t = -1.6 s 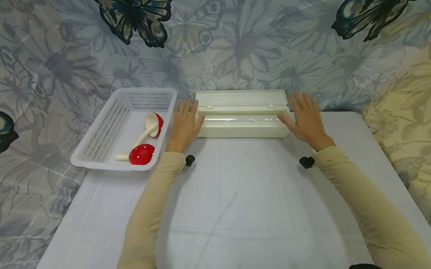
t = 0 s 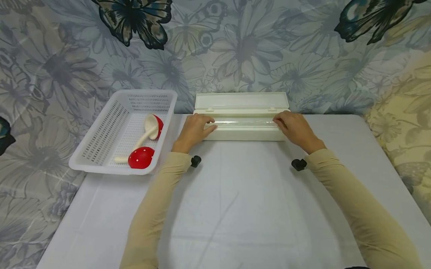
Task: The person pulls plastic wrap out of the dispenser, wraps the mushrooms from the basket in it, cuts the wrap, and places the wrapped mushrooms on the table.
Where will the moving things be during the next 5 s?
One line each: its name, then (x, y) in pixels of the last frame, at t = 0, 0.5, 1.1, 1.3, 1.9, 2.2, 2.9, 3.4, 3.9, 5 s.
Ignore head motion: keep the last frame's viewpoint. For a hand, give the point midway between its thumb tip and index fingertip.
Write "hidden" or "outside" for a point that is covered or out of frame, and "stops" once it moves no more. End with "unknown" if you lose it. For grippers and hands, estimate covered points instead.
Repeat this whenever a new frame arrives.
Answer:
left hand: (221, 124) (241, 122) (252, 121) (248, 121) (248, 120) (240, 119) (234, 115) (228, 120) (218, 118) (220, 117)

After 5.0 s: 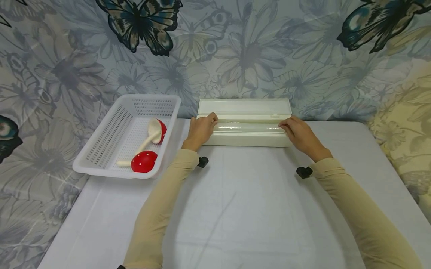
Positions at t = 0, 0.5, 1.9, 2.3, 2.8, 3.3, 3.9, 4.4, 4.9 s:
left hand: (223, 122) (224, 123) (220, 120) (221, 119) (222, 125) (222, 125) (220, 127) (213, 118) (213, 120)

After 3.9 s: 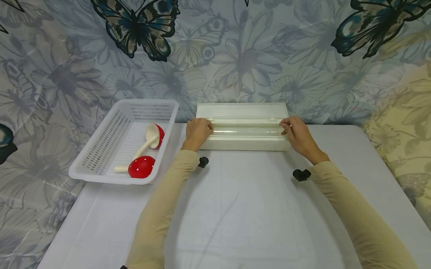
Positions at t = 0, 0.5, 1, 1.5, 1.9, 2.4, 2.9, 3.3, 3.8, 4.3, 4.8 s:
clear plastic wrap: (244, 129) (243, 128) (243, 128) (243, 129) (244, 128) (244, 125) (245, 122) (247, 120) (247, 117) stops
left hand: (218, 131) (211, 122) (211, 124) (212, 125) (211, 123) (210, 121) (211, 114) (210, 109) (209, 103) (208, 99) (208, 97)
right hand: (288, 125) (288, 124) (287, 125) (289, 126) (291, 124) (293, 119) (297, 114) (300, 109) (305, 102) (307, 99) (310, 95)

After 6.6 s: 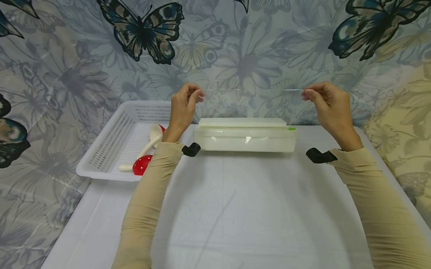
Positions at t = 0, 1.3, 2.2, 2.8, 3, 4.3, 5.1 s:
clear plastic wrap: (249, 111) (250, 110) (253, 109) (254, 119) (255, 118) (253, 171) (251, 195)
left hand: (206, 88) (204, 82) (201, 81) (200, 96) (200, 94) (194, 189) (198, 231)
right hand: (313, 89) (320, 81) (330, 79) (337, 97) (339, 96) (345, 193) (330, 229)

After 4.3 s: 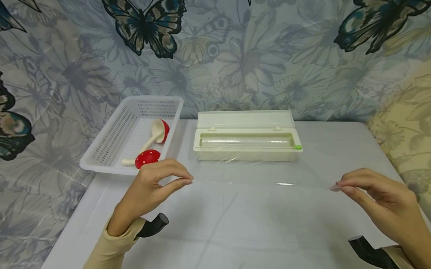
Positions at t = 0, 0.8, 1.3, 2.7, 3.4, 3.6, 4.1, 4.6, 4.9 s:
clear plastic wrap: (256, 166) (253, 190) (252, 195) (248, 190) stops
left hand: (196, 184) (200, 226) (206, 232) (208, 224) (195, 200) (188, 190) (170, 166) (161, 157) (158, 156)
right hand: (348, 189) (332, 225) (321, 236) (304, 234) stops

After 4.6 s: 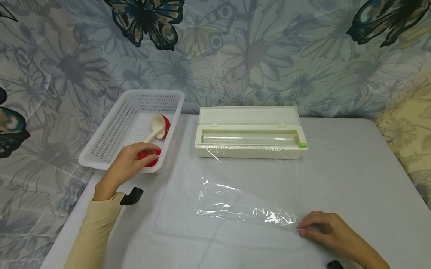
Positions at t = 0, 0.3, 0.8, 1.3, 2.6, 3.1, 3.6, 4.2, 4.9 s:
red toy mushroom with white dots: (147, 157) (147, 157) (147, 156) (147, 155) (143, 143) (144, 134) (155, 132) (185, 140) (230, 160)
left hand: (162, 155) (158, 153) (158, 153) (157, 154) (150, 140) (150, 133) (161, 131) (193, 141) (240, 163)

